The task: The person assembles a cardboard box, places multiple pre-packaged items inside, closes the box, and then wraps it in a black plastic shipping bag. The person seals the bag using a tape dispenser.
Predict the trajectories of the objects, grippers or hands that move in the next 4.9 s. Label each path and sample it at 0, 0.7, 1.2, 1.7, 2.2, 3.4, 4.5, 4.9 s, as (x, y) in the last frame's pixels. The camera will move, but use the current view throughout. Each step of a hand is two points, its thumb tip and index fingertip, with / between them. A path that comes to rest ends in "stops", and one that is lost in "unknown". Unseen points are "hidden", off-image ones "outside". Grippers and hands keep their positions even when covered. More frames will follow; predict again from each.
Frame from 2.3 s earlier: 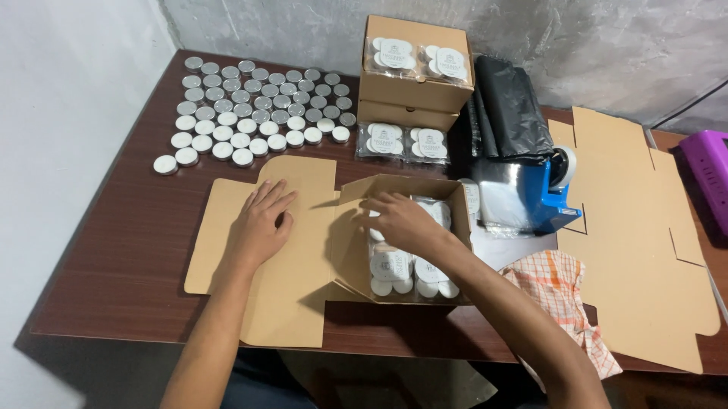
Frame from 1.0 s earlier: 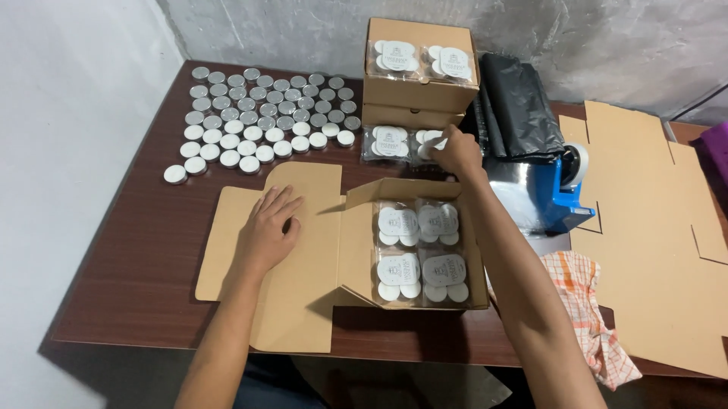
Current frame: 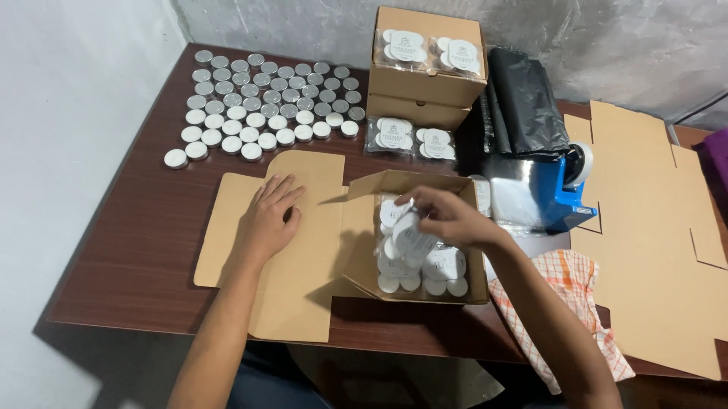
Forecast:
clear pack of tealight candles: (409, 237) (398, 268) (399, 270) (400, 264) stops
clear pack of tealight candles: (392, 134) (392, 134) (392, 134) (392, 134) (391, 133) (399, 217) stops
right hand: (423, 229)/(399, 206) (403, 263)/(381, 261) (386, 288)/(374, 291) (405, 144)/(406, 131) (399, 142)/(413, 143) (399, 199)/(387, 190) (364, 259)/(371, 235) (433, 140)/(449, 129)

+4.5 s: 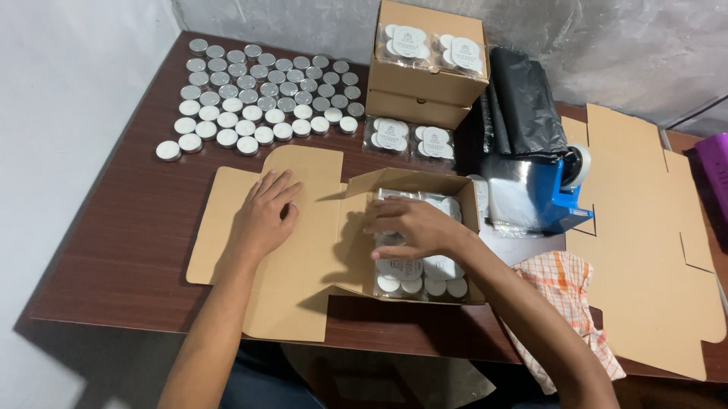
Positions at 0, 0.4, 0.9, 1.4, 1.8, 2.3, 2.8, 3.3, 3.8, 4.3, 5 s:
clear pack of tealight candles: (433, 143) (430, 140) (438, 142) (448, 123) (440, 252) (441, 271) stops
clear pack of tealight candles: (389, 135) (389, 135) (389, 135) (389, 135) (389, 135) (389, 135) (389, 135) (389, 135) (384, 133) (387, 131) (442, 199)
right hand: (364, 260)/(369, 235) (432, 140)/(448, 130) (428, 155)/(462, 131) (464, 128)/(472, 102) (451, 246)/(428, 227) (448, 262)/(421, 242) (428, 282)/(432, 287) (422, 162)/(426, 156) (380, 152)/(413, 138) (393, 126)/(414, 121) (455, 192)/(444, 183)

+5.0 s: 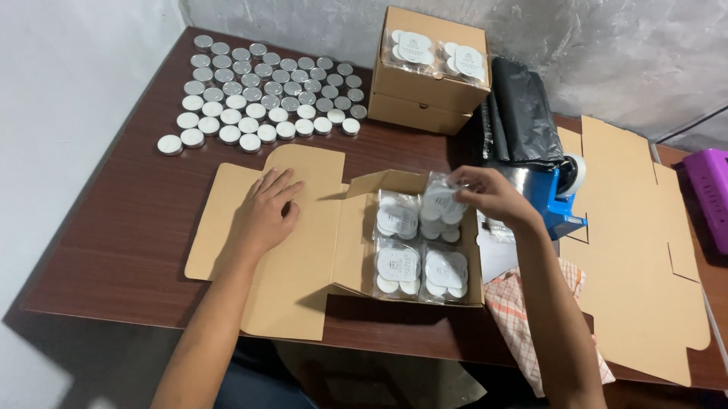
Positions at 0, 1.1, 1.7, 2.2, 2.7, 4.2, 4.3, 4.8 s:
cardboard box with hinged lid: (378, 239) (378, 239) (379, 249) (379, 288) (376, 296) (380, 305) (379, 303) (367, 270)
clear pack of tealight candles: (442, 203) (450, 217) (479, 316) stops
left hand: (291, 204)/(302, 186) (294, 203)/(303, 185) (296, 205)/(306, 187) (288, 211)/(289, 190) (350, 383)/(324, 338) (338, 362)/(333, 332) (332, 352)/(332, 325) (309, 277)/(314, 266)
right hand: (455, 197)/(445, 188) (422, 233)/(427, 235) (432, 206)/(439, 199) (448, 242)/(448, 242) (437, 255)/(438, 245) (419, 242)/(408, 247) (419, 240)/(407, 246) (422, 219)/(412, 224)

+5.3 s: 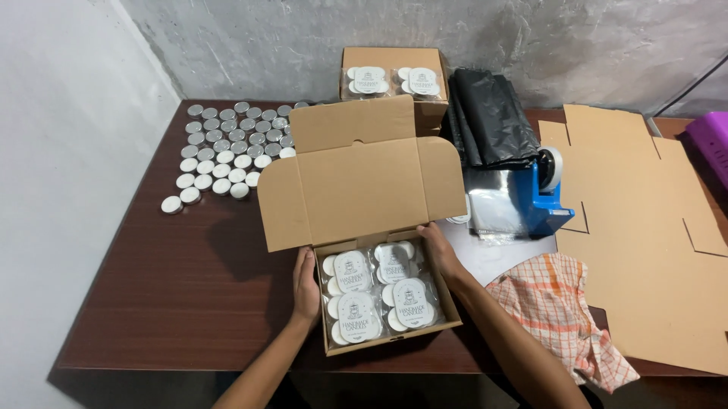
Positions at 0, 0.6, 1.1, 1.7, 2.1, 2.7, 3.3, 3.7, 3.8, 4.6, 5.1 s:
cardboard box with hinged lid: (375, 269) (391, 238) (390, 235) (391, 235) (392, 236) (393, 237) (394, 242) (397, 249) stops
left hand: (308, 258)/(319, 250) (333, 214)/(330, 202) (336, 216)/(338, 225) (334, 222)/(329, 213) (340, 222)/(335, 214) (350, 236)/(344, 214) (351, 241)/(345, 217) (329, 266)/(335, 212) (330, 266)/(334, 212) (332, 278)/(332, 210) (336, 284)/(335, 225)
right hand: (420, 232)/(411, 222) (425, 193)/(423, 196) (436, 196)/(433, 203) (465, 204)/(438, 202) (462, 206)/(438, 197) (442, 224)/(438, 202) (444, 237)/(443, 215) (443, 243)/(443, 205) (449, 249)/(446, 200) (443, 225)/(448, 208) (482, 268)/(441, 206)

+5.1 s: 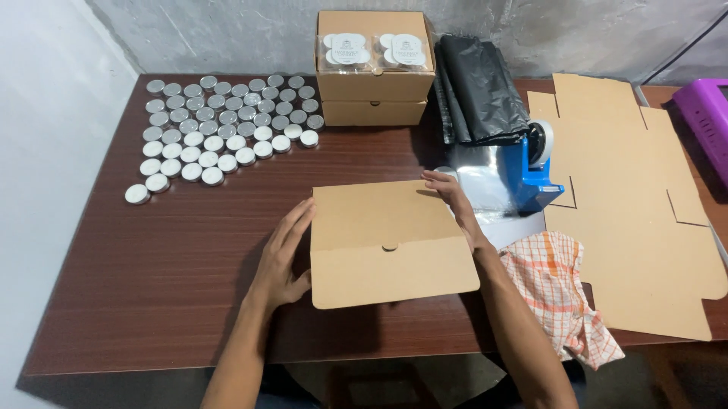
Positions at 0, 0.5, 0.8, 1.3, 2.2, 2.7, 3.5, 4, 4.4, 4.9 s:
cardboard box with hinged lid: (387, 236) (383, 242) (384, 238) (384, 235) (378, 234) (378, 229) (378, 255) (374, 226) (376, 164) (379, 164)
left hand: (320, 272)/(316, 210) (320, 313)/(312, 232) (333, 273)/(321, 231) (333, 274)/(326, 243) (344, 288)/(344, 265) (341, 280)/(344, 272) (325, 282)/(297, 246) (361, 293)/(319, 223) (356, 221)/(327, 169) (357, 223)/(321, 177)
right hand: (472, 250)/(429, 185) (431, 307)/(433, 232) (429, 264)/(434, 224) (427, 265)/(433, 235) (405, 288)/(411, 255) (410, 275)/(408, 262) (390, 340)/(403, 305) (392, 288)/(398, 237) (392, 222)/(398, 174) (480, 135)/(488, 129)

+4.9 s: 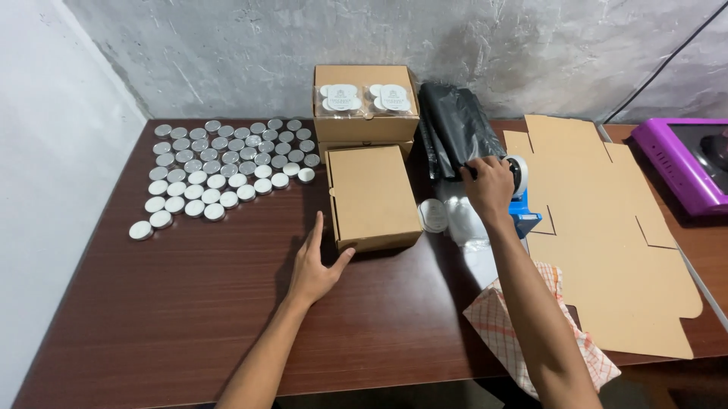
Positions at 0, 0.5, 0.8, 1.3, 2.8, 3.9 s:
black plastic shipping bag: (462, 128) (476, 174) (454, 306) (422, 342) (302, 313) (287, 302)
left hand: (354, 252)/(319, 211) (319, 240)/(293, 213) (360, 292)/(342, 259) (351, 343)/(358, 330) (168, 291)/(151, 282) (342, 367)/(330, 339)
right hand: (462, 170)/(470, 165) (541, 184)/(540, 180) (517, 273)/(513, 267) (463, 256)/(453, 253) (397, 336)/(399, 307) (355, 250)/(401, 204)

